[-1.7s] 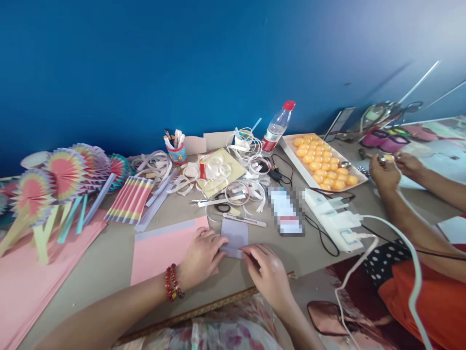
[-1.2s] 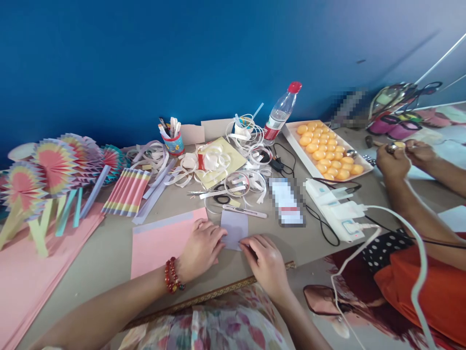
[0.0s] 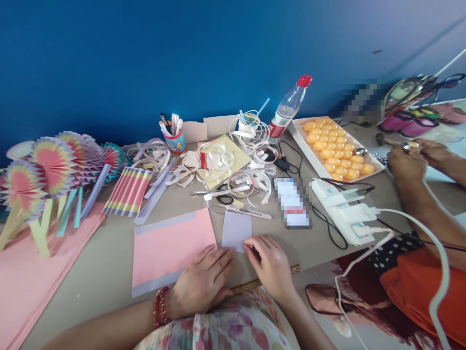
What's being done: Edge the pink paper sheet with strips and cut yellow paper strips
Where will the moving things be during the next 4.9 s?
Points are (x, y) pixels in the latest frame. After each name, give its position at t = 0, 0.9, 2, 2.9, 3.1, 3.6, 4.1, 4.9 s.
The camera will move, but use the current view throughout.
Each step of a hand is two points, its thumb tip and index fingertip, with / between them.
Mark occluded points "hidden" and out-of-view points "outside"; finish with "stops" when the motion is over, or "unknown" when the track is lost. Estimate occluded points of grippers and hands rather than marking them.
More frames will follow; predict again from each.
left hand: (233, 291)/(235, 263) (233, 290)/(233, 264) (226, 252)/(226, 252) (226, 248)/(224, 250) (225, 250)/(226, 246) (236, 294)/(239, 266) stops

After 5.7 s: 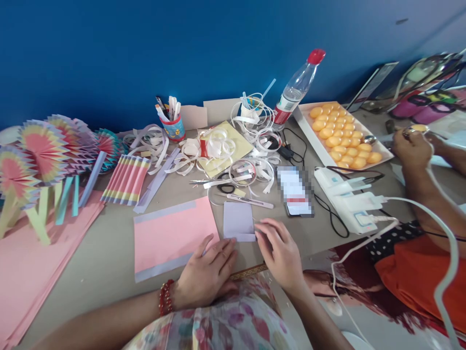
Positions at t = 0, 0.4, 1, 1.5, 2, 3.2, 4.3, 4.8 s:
slim craft knife: (250, 201) (250, 201) (250, 201) (250, 201) (244, 197) (265, 241) (260, 245) (258, 239)
left hand: (238, 286)/(237, 254) (238, 284)/(237, 254) (238, 282)/(236, 254) (234, 280)/(232, 253) (216, 294)/(224, 252) (235, 240)/(242, 235) (248, 273)/(250, 240) (244, 276)/(248, 231)
right hand: (261, 236)/(255, 228) (248, 255)/(239, 240) (256, 254)/(246, 238) (263, 226)/(255, 211) (261, 204)/(247, 198) (289, 257)/(276, 245) (283, 260)/(269, 247) (279, 251)/(266, 239)

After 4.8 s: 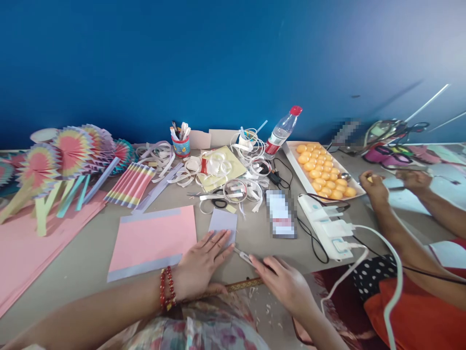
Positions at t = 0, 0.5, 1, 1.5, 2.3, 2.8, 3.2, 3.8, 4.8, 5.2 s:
small purple paper sheet: (223, 227) (223, 227) (222, 226) (223, 226) (222, 230) (221, 230) (223, 231) (225, 233) (221, 245) (223, 238)
slim craft knife: (243, 256) (246, 260) (242, 260) (240, 259) (238, 257) (238, 257) (244, 260) (276, 255) (169, 218) (241, 219)
left hand: (227, 292)/(235, 245) (230, 297)/(234, 243) (229, 297)/(234, 243) (229, 296)/(234, 242) (188, 224)/(203, 211) (190, 238)/(207, 219) (192, 244)/(207, 220) (203, 266)/(220, 234) (186, 280)/(190, 275) (208, 252)/(213, 252)
right hand: (262, 268)/(251, 256) (262, 269)/(250, 258) (258, 271)/(248, 259) (253, 270)/(244, 258) (254, 269)/(245, 257) (254, 270)/(245, 258) (259, 272)/(250, 259) (288, 268)/(284, 261) (179, 225)/(175, 218) (252, 233)/(247, 221)

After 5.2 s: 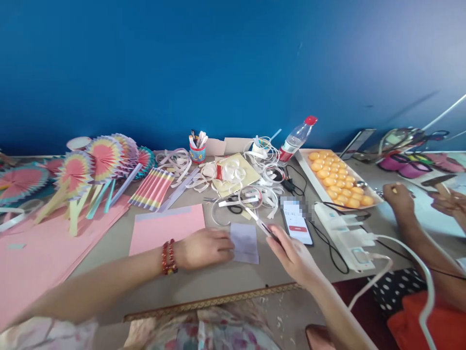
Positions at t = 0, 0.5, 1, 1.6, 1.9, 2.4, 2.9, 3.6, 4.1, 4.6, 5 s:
slim craft knife: (261, 226) (273, 261) (265, 266) (262, 266) (261, 265) (256, 265) (256, 265) (249, 264) (247, 264) (265, 250) (279, 241)
left hand: (229, 257)/(233, 258) (238, 260)/(247, 252) (237, 256)/(248, 254) (236, 257)/(248, 254) (236, 257)/(246, 253) (235, 257)/(246, 254) (235, 257)/(247, 254) (233, 250)/(247, 254) (232, 251)/(247, 254) (233, 248)/(249, 250) (242, 257)/(242, 248)
right hand: (272, 240)/(266, 228) (290, 273)/(280, 261) (283, 275)/(273, 265) (279, 274)/(268, 264) (278, 273)/(268, 264) (275, 272)/(264, 263) (272, 272)/(261, 264) (266, 270)/(256, 263) (263, 271)/(253, 264) (277, 263)/(268, 245) (260, 257)/(254, 248)

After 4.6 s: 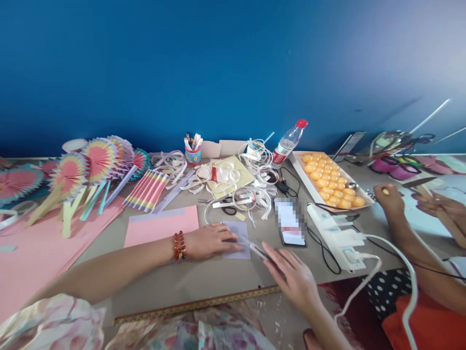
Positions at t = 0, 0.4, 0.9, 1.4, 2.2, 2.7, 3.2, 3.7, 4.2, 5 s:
slim craft knife: (258, 251) (272, 242) stops
pink sheet with purple edging: (162, 232) (162, 232) (162, 232) (166, 241) (162, 271) (163, 274) (163, 277) stops
short purple paper strip: hidden hidden (240, 250) (243, 230) (180, 227) (181, 230) stops
left hand: (226, 249)/(241, 250) (235, 257)/(235, 249) (240, 213)/(246, 222) (184, 229)/(189, 226) (168, 254)/(169, 245) (167, 253)/(172, 242) (167, 253)/(170, 240) (166, 253)/(172, 237) stops
right hand: (268, 263)/(260, 245) (253, 258)/(246, 249) (247, 258)/(240, 257) (254, 231)/(253, 232) (184, 222)/(188, 223) (186, 225)/(187, 227) (187, 225)/(187, 228) (187, 224)/(186, 228) (188, 225)/(186, 228) (195, 223)/(191, 221)

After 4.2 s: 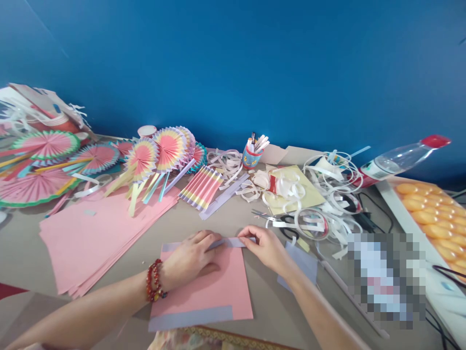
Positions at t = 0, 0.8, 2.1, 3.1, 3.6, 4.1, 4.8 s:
pink sheet with purple edging: (205, 285) (204, 284) (204, 284) (204, 265) (213, 272) (214, 289) (208, 282)
short purple paper strip: (232, 243) (233, 243) (232, 241) (251, 271) (260, 299) (269, 331) (261, 310)
white tape backing strip: hidden hidden hidden (250, 232) (260, 243) (263, 248) (238, 238)
left hand: (217, 264)/(227, 247) (219, 263)/(226, 248) (216, 263)/(225, 247) (222, 260)/(231, 264) (233, 284)/(246, 295) (237, 309)/(251, 316) (220, 313)/(236, 287)
right hand: (243, 238)/(240, 241) (249, 238)/(244, 235) (240, 249)/(230, 246) (271, 275)/(249, 268) (278, 317)/(261, 296) (276, 322)/(263, 311) (249, 225)/(243, 225)

